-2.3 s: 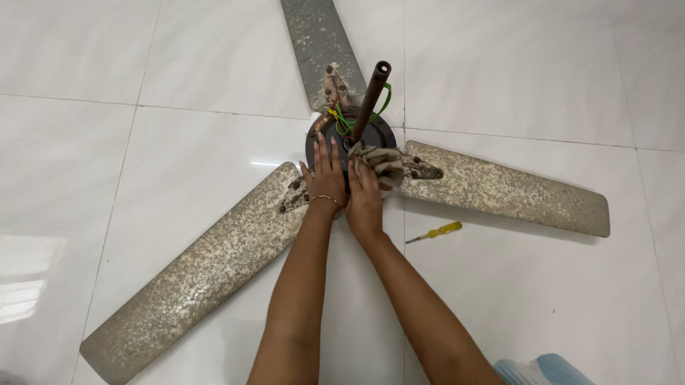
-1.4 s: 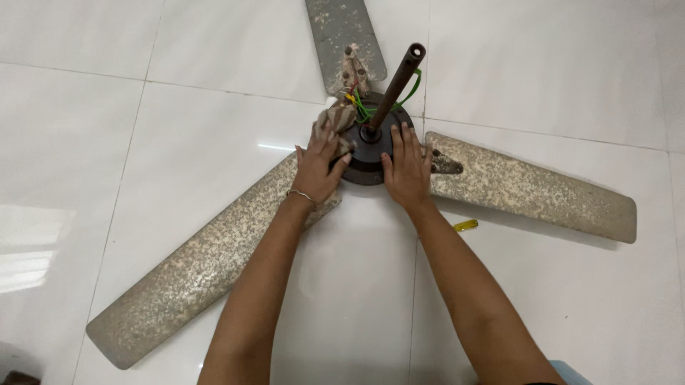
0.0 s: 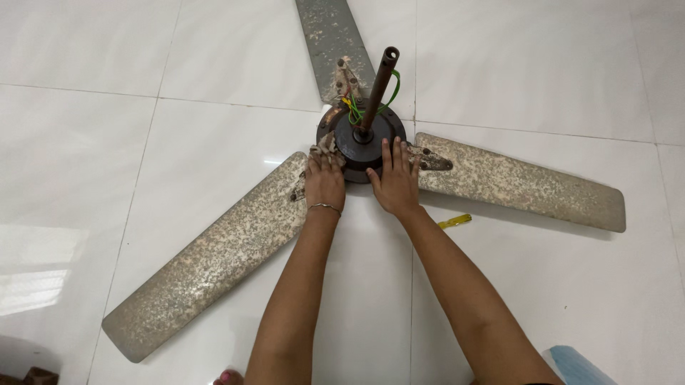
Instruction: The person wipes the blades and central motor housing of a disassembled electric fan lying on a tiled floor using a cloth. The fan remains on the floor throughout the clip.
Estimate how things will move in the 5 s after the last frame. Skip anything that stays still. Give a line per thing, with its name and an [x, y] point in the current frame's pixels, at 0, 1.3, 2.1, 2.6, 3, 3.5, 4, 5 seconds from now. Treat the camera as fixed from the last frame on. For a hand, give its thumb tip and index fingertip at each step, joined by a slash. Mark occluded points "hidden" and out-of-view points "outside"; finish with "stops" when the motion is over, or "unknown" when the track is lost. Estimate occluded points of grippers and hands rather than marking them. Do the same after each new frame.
brown striped cloth: [326, 153] [326, 190] [378, 181] [328, 185] [385, 139] [458, 176] [360, 99] [520, 164]
left hand: [335, 174]/[330, 155] [329, 204]/[303, 160] [322, 202]/[306, 162] [332, 199]/[306, 161] [352, 198]/[308, 149] [369, 189]/[341, 138] stops
right hand: [370, 167]/[386, 138] [342, 193]/[328, 172] [381, 188]/[389, 167] [352, 195]/[338, 178] [388, 162]/[381, 137] [461, 163]/[464, 163] [366, 127]/[351, 103] [502, 180]/[529, 167]

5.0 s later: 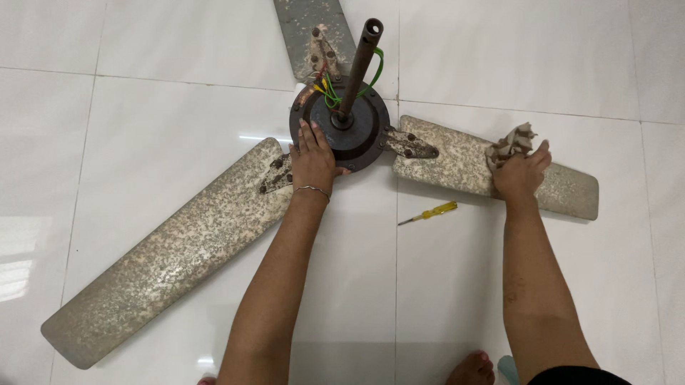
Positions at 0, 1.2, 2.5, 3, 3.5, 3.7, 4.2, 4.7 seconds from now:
brown striped cloth: [511, 148] [448, 159] [572, 171] [433, 110] [404, 81] [378, 101] [389, 153] [348, 191]
left hand: [350, 175]/[311, 123] [347, 174]/[310, 125] [346, 169]/[310, 119] [346, 170]/[308, 120] [346, 173]/[312, 122] [347, 174]/[313, 123] [343, 175]/[313, 128] [347, 197]/[318, 138]
right hand: [491, 164]/[520, 151] [445, 155]/[461, 141] [577, 161]/[582, 158] [431, 109]/[422, 111] [400, 88]/[403, 78] [381, 111]/[377, 100] [371, 145]/[375, 141] [341, 183]/[342, 161]

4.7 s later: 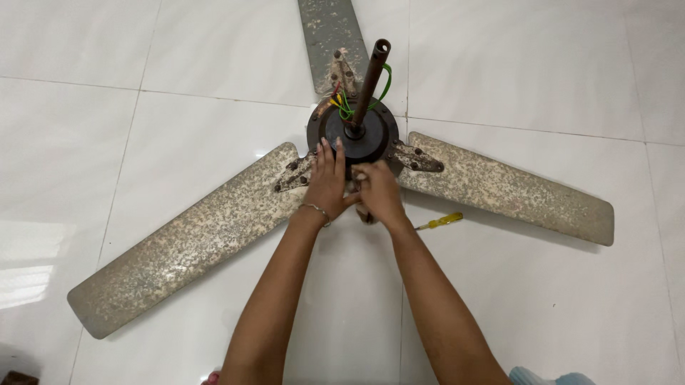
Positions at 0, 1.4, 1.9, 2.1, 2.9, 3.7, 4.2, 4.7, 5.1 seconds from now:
brown striped cloth: [362, 192] [324, 139] [333, 153] [354, 157] [403, 114] [393, 102] [386, 150] [317, 140] [319, 91]
left hand: [360, 198]/[335, 142] [339, 156]/[332, 143] [348, 175]/[347, 169] [350, 182]/[358, 171] [350, 178]/[315, 130] [354, 177]/[319, 128] [354, 179]/[319, 128] [322, 148]/[312, 123] [331, 108]/[335, 81]
right hand: [355, 184]/[356, 165] [345, 152]/[377, 117] [346, 159]/[370, 119] [354, 171]/[360, 129] [397, 118]/[394, 107] [390, 117]/[382, 101] [365, 160]/[382, 154] [337, 168]/[324, 136] [351, 158]/[363, 120]

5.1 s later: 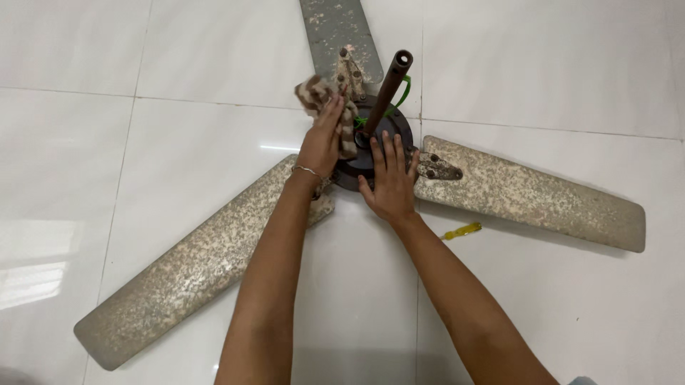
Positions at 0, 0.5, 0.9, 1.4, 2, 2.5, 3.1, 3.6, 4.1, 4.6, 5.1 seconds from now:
brown striped cloth: [325, 107] [325, 116] [320, 148] [238, 194] [286, 173] [221, 204] [249, 181] [225, 159] [137, 197] [69, 248] [261, 138]
three-blade ceiling fan: [365, 142] [365, 142] [365, 142] [365, 142] [365, 142] [363, 147] [366, 146] [374, 141] [372, 141] [374, 132] [379, 140]
left hand: [338, 125]/[342, 96] [346, 134]/[337, 110] [334, 170]/[333, 143] [263, 206]/[251, 186] [307, 207]/[310, 176] [228, 211]/[220, 186] [300, 217]/[269, 173] [248, 190]/[249, 162] [172, 212]/[154, 187] [90, 235]/[70, 227] [283, 165]/[286, 137]
right hand: [360, 178]/[374, 138] [362, 181]/[375, 142] [361, 182]/[374, 142] [358, 183]/[372, 143] [360, 182]/[375, 144] [359, 182]/[375, 144] [350, 192]/[380, 151] [358, 191]/[380, 151] [361, 189]/[379, 153] [363, 186]/[384, 146] [361, 193]/[383, 154]

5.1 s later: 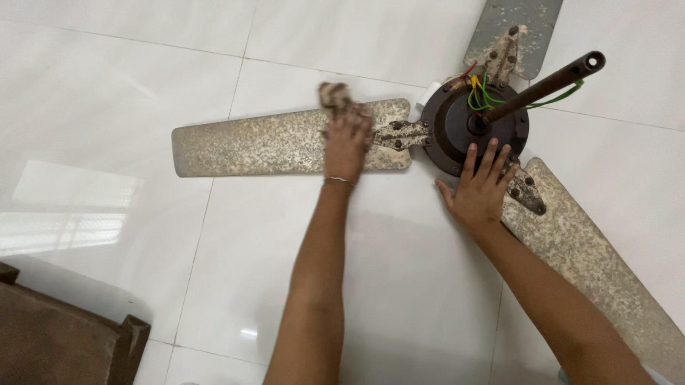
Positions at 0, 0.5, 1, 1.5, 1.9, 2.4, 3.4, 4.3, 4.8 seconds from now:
brown striped cloth: [341, 105] [249, 122] [208, 149] [376, 96] [397, 115] [438, 165] [445, 156] [523, 163] [562, 165]
three-blade ceiling fan: [474, 126] [477, 127] [476, 127] [479, 116] [486, 123] [468, 138] [458, 139] [451, 138] [449, 132]
left hand: [358, 137]/[369, 107] [272, 139]/[277, 117] [249, 159]/[232, 134] [385, 126]/[395, 94] [394, 141]/[411, 114] [439, 167]/[439, 133] [397, 212]/[373, 135] [382, 178]/[369, 128] [386, 184]/[367, 128]
right hand: [438, 181]/[475, 143] [446, 183]/[480, 145] [443, 183]/[478, 143] [444, 177]/[483, 134] [447, 186]/[484, 139] [443, 195]/[446, 150] [421, 174]/[420, 167] [521, 188]/[530, 168] [568, 193]/[578, 177]

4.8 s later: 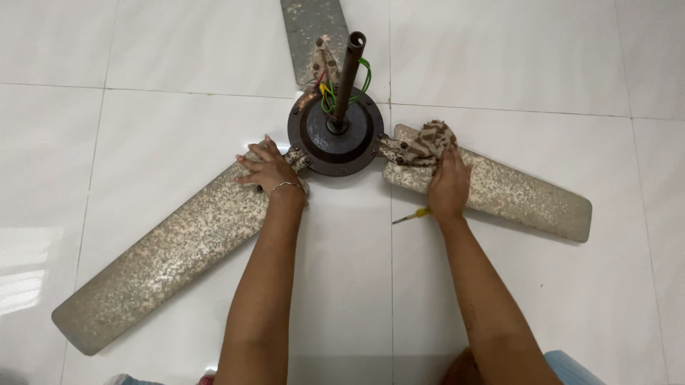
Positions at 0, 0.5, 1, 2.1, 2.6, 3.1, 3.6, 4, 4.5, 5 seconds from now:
brown striped cloth: [431, 143] [517, 158] [577, 177] [455, 137] [399, 129] [317, 154] [305, 113] [325, 142] [367, 107] [364, 129]
left hand: [294, 184]/[265, 137] [292, 176]/[271, 133] [307, 194]/[270, 130] [308, 193]/[273, 135] [312, 194]/[275, 136] [305, 182]/[276, 131] [319, 204]/[277, 139] [320, 205]/[277, 138] [315, 201]/[273, 135] [313, 198]/[276, 136]
right hand: [441, 164]/[446, 151] [522, 177]/[538, 170] [577, 200]/[593, 197] [436, 156]/[444, 140] [413, 121]/[416, 96] [310, 181]/[302, 158] [313, 157]/[295, 138] [356, 176]/[339, 169] [354, 111]/[363, 85] [376, 147]/[376, 118]

